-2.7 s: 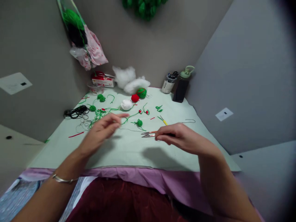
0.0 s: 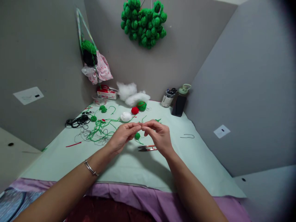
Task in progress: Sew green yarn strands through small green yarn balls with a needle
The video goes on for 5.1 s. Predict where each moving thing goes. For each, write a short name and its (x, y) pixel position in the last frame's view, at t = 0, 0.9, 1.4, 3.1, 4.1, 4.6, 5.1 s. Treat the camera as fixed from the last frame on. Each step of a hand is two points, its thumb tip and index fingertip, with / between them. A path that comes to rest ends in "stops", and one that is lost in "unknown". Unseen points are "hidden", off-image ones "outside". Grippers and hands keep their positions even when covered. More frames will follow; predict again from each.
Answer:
black yarn strand: (134, 128) (135, 128) (146, 127) (132, 135) (141, 122) (135, 119) (144, 121)
left hand: (143, 126)/(141, 131) (140, 125)/(138, 127) (143, 130)/(143, 133) (114, 119)/(113, 126) (107, 130)/(105, 136) (81, 126)/(76, 131) unknown
right hand: (142, 127)/(142, 129) (139, 131)/(135, 121) (154, 119)/(154, 121) (153, 136)/(150, 131) (173, 117)/(171, 121) (186, 113)/(185, 117) (210, 114)/(209, 118)

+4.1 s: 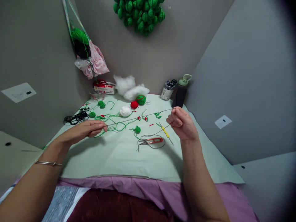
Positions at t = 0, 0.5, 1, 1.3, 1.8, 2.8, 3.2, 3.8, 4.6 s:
black yarn strand: (141, 116) (134, 113) (144, 114) (176, 134) (149, 130) (119, 126) (116, 126) (155, 119) (152, 136)
left hand: (106, 125)/(105, 132) (79, 123)/(75, 127) unknown
right hand: (175, 109)/(172, 113) (187, 104)/(187, 108) (213, 104)/(212, 108) (219, 120)/(213, 127) (163, 124)/(161, 127) (181, 147)/(181, 151) (194, 142)/(194, 147) (232, 113)/(233, 111) (161, 122)/(158, 123)

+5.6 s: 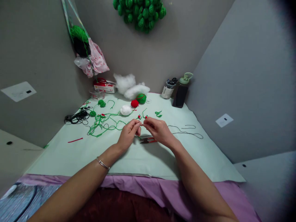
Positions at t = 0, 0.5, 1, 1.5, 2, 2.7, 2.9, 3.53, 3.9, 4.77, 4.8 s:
left hand: (140, 123)/(142, 126) (140, 127)/(145, 118) (140, 127)/(144, 117) (140, 127)/(144, 119) (141, 128)/(144, 119) (139, 128)/(145, 118) (139, 128)/(145, 119) (140, 128)/(145, 119) (141, 125)/(141, 122) (140, 123)/(138, 124) (140, 124)/(139, 124)

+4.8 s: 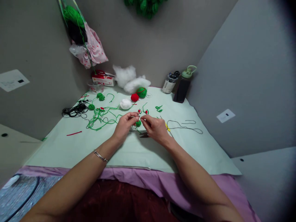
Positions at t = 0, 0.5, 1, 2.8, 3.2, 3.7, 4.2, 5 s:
black yarn strand: (179, 127) (144, 105) (177, 126) (153, 124) (150, 129) (156, 125) (148, 124) (141, 128)
sewing needle: (141, 118) (155, 108) hidden (188, 100) (175, 104) (157, 109) (145, 113) (153, 110)
left hand: (140, 118)/(139, 118) (104, 104)/(101, 102) (131, 116)/(132, 107) (117, 118)/(116, 121) (141, 114)/(140, 120) (132, 106)/(132, 108) (125, 99)/(124, 102) (140, 114)/(141, 114)
right hand: (142, 120)/(141, 122) (155, 110)/(155, 112) (142, 122)/(141, 123) (190, 100)/(190, 101) (144, 116)/(144, 120) (157, 109)/(155, 112) (147, 115)/(144, 118) (141, 122)/(138, 125)

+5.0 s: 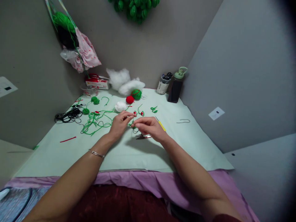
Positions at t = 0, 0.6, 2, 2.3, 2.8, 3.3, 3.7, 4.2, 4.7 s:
black yarn strand: (136, 130) (147, 128) (145, 126) (142, 129) (139, 126) (143, 127) (142, 127) (144, 125) (145, 118)
sewing needle: (147, 111) (152, 108) hidden hidden hidden hidden hidden hidden hidden
left hand: (134, 116)/(136, 116) (136, 120)/(130, 120) (137, 120)/(135, 116) (134, 118)/(134, 117) (132, 113)/(131, 115) (139, 123)/(137, 124) (138, 119)/(133, 121) (129, 113)/(123, 111) (50, 98)/(47, 92)
right hand: (135, 125)/(132, 127) (149, 111)/(147, 112) (142, 115)/(141, 115) (137, 120)/(137, 123) (136, 122)/(133, 124) (140, 117)/(140, 121) (139, 117)/(140, 122) (143, 114)/(142, 116) (198, 99)/(196, 102)

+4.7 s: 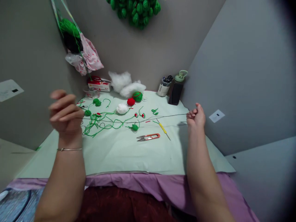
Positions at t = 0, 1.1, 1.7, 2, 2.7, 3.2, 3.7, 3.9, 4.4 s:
black yarn strand: (146, 120) (124, 124) (143, 121) (136, 129) (135, 130) (135, 129) (133, 130) stops
small green yarn ball: (135, 128) (127, 112) (129, 112) (133, 116) (134, 117) (138, 114) (135, 116) stops
sewing needle: hidden hidden (149, 111) (140, 117) (139, 119) (141, 117) (138, 119) stops
left hand: (54, 99)/(52, 94) (130, 114)/(127, 110) (127, 110)/(131, 112) (132, 116)/(133, 114) (135, 119)/(133, 115) (132, 111)/(130, 120) (132, 113)/(130, 112) (136, 117)/(136, 114) (136, 120)/(136, 114)
right hand: (198, 102)/(196, 104) (141, 121)/(142, 125) (152, 113)/(149, 113) (141, 119)/(143, 122) (141, 122)/(140, 125) (141, 117)/(141, 120) (138, 118)/(138, 122) (138, 119)/(137, 121) (139, 122)/(139, 122)

